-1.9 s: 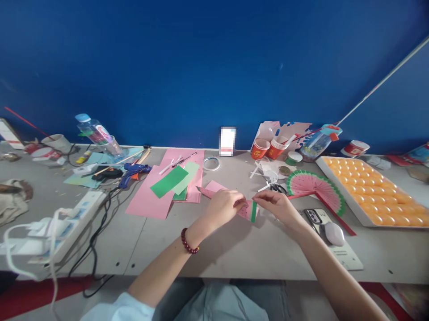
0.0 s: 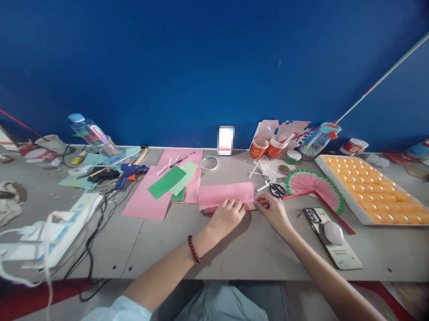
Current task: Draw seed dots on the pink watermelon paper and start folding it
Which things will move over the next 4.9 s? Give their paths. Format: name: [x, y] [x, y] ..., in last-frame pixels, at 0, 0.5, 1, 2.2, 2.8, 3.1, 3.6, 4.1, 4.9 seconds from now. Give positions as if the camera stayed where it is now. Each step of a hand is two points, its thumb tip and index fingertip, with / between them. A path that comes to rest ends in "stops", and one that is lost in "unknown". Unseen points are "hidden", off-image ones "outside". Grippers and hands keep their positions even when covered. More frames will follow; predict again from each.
pink watermelon paper with green edges: [227, 198] [226, 197] [226, 197] [232, 206] [225, 205] [225, 207] stops
left hand: [238, 211]/[244, 207] [237, 211]/[242, 206] [237, 210]/[243, 204] [204, 196]/[213, 201] [241, 205]/[244, 195] [238, 205]/[245, 197] [238, 206]/[243, 203] stops
right hand: [255, 202]/[256, 202] [259, 211]/[254, 206] [256, 210]/[250, 202] [249, 190]/[242, 179] [250, 190]/[245, 191] [254, 196]/[247, 197] [259, 205]/[248, 201] stops

